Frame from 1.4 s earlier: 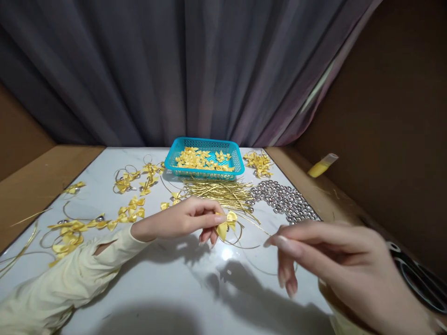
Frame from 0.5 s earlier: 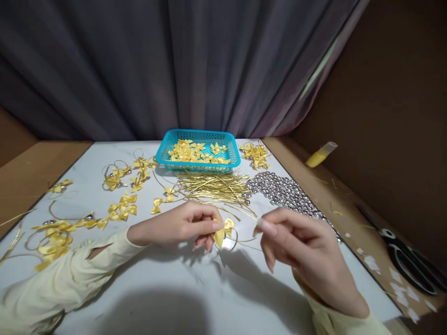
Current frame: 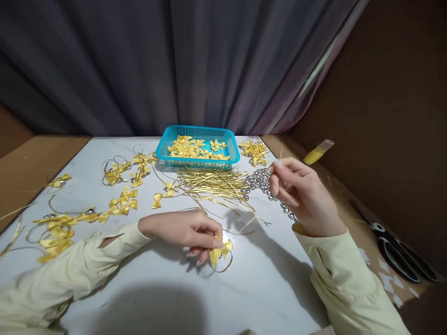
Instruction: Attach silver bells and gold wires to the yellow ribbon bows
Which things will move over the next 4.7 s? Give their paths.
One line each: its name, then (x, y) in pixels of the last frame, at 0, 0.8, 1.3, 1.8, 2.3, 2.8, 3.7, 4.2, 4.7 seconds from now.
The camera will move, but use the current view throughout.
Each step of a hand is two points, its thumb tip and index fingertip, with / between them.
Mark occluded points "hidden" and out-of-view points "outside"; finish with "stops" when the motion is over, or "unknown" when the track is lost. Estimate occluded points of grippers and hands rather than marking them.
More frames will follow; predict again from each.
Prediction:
yellow ribbon bow with silver bell: (221, 251) (224, 228) (228, 229) (230, 227) (231, 230) (230, 233) (229, 242) (227, 254) (227, 265)
thin gold wire: (242, 230) (239, 240) (239, 245) (242, 244) (242, 249) (243, 247) (243, 256) (243, 267) (244, 281)
left hand: (224, 246)/(211, 257) (223, 219)/(217, 231) (227, 219)/(223, 234) (226, 219)/(221, 231) (226, 223)/(224, 236) (226, 224)/(222, 239) (228, 234)/(221, 249) (227, 242)/(219, 256) (226, 251)/(220, 266)
right hand: (276, 167)/(273, 176) (247, 258)/(250, 271) (245, 235)/(242, 253) (249, 239)/(242, 259) (252, 244)/(244, 262) (255, 245)/(250, 265) (254, 245)/(254, 269) (250, 247)/(259, 270) unknown

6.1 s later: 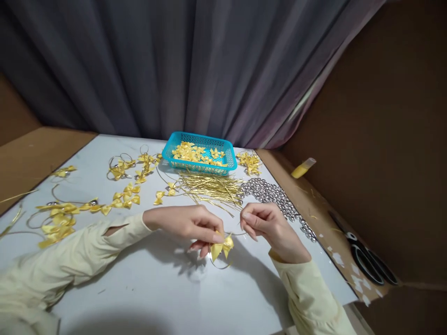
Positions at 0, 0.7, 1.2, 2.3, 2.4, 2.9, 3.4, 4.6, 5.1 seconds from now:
yellow ribbon bow with silver bell: (222, 247) (230, 234) (229, 236) (226, 243) (226, 244) (228, 246) (229, 245) (233, 251) (240, 249)
thin gold wire: (233, 236) (243, 238) (241, 248) (247, 243) (250, 242) (244, 251) (239, 258) (241, 259) (240, 262)
left hand: (224, 240)/(215, 252) (230, 226)/(223, 239) (230, 229)/(222, 242) (228, 237)/(219, 247) (228, 237)/(219, 248) (230, 238)/(224, 253) (231, 237)/(221, 249) (231, 246)/(226, 256) (221, 253)/(218, 261)
right hand: (243, 214)/(245, 229) (254, 223)/(247, 236) (255, 252)/(245, 256) (274, 215)/(265, 213) (282, 212)/(273, 216) (257, 256)/(260, 275) (257, 263)/(239, 256) (253, 253)/(242, 257) (256, 263)/(246, 264)

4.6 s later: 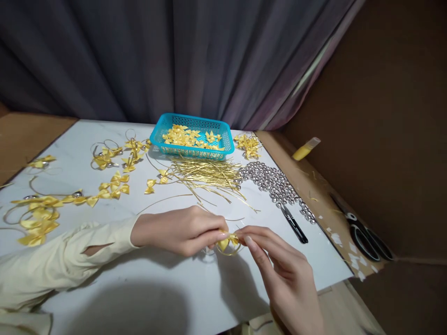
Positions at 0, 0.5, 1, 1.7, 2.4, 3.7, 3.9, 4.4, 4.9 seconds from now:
yellow ribbon bow with silver bell: (228, 241) (236, 238) (234, 231) (233, 225) (233, 231) (230, 250) (230, 250) (229, 252) (228, 257)
thin gold wire: (237, 249) (236, 252) (226, 255) (246, 239) (241, 250) (243, 271) (243, 272) (243, 273) (242, 278)
left hand: (225, 236)/(221, 246) (216, 243)/(212, 251) (224, 233)/(228, 241) (226, 218)/(224, 234) (226, 225)/(225, 238) (231, 239)/(222, 253) (232, 240)/(220, 254) (230, 241)/(219, 255) (229, 246)/(218, 260)
right hand: (250, 242)/(237, 246) (253, 252)/(242, 255) (244, 241)/(233, 256) (260, 249)/(246, 256) (251, 247)/(240, 259) (247, 257)/(241, 275) (247, 258)/(242, 279) (251, 258)/(246, 281) (248, 261)/(245, 284)

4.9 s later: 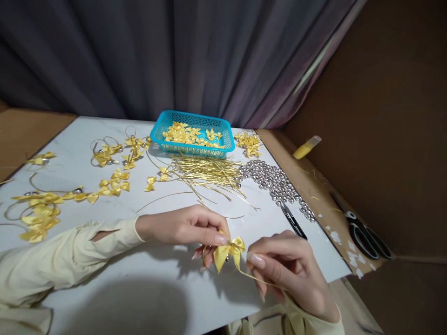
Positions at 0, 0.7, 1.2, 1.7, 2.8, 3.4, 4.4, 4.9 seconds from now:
yellow ribbon bow with silver bell: (229, 251) (230, 250) (232, 245) (233, 241) (227, 227) (223, 228) stops
thin gold wire: (243, 272) (241, 273) (240, 266) (235, 263) (235, 235) (231, 237) (245, 218) (259, 218)
left hand: (230, 241)/(220, 255) (234, 237)/(225, 259) (234, 236)/(225, 252) (234, 235)/(227, 251) (228, 224)/(221, 238) (222, 222)/(216, 236) (223, 225)/(213, 238) (223, 228)/(214, 239)
right hand: (250, 256)/(246, 278) (246, 256)/(245, 282) (240, 248)/(239, 268) (240, 244)/(238, 263) (245, 227)/(243, 225) (233, 220)/(236, 235) (279, 207)/(272, 216) unknown

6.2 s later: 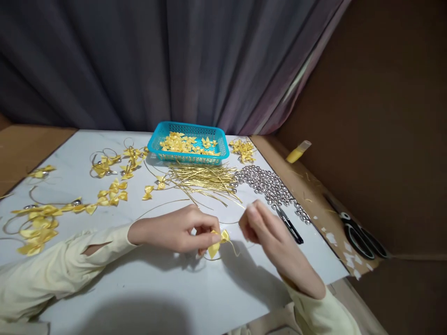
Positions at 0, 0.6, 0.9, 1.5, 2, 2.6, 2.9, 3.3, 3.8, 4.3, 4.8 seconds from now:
yellow ribbon bow with silver bell: (218, 242) (219, 246) (222, 240) (225, 238) (222, 244) (217, 231) (218, 228) (216, 227) (215, 230) (215, 228) (215, 232)
thin gold wire: (233, 247) (228, 263) (230, 258) (237, 257) (236, 259) (229, 240) (228, 238) (226, 239) stops
left hand: (221, 239)/(211, 253) (222, 239)/(210, 255) (224, 227)/(210, 252) (224, 241)/(214, 248) (220, 242)/(214, 238) (219, 226)/(213, 241) (214, 222)/(217, 221) (213, 232)/(219, 230) (211, 225)/(214, 231) (218, 220)/(208, 237) (219, 227)/(210, 244)
right hand: (252, 207)/(254, 231) (229, 242)/(247, 235) (232, 236)/(253, 232) (232, 249)/(254, 233) (230, 256)/(250, 233) (224, 231)/(236, 215) (224, 229)/(237, 214) (222, 230)/(236, 216) stops

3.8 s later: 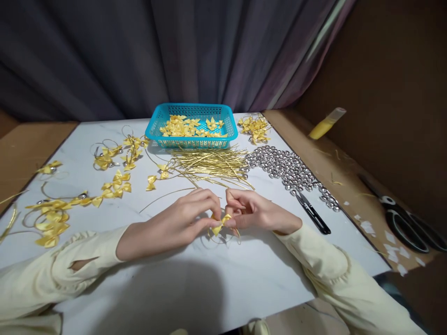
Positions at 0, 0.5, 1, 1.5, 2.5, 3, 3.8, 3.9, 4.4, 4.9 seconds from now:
left hand: (216, 218)/(220, 224) (223, 211)/(214, 230) (225, 220)/(215, 239) (220, 220)/(214, 234) (221, 211)/(215, 232) (220, 225)/(209, 234) (213, 222)/(213, 226) (214, 224)/(215, 227) (214, 225)/(214, 228) (216, 224)/(215, 223)
right hand: (225, 225)/(243, 208) (226, 223)/(244, 207) (226, 228)/(244, 209) (225, 216)/(244, 206) (225, 217)/(250, 210) (223, 213)/(249, 208) (221, 230)/(246, 213) (221, 230)/(247, 212) (221, 226)/(247, 210) (222, 220)/(246, 210)

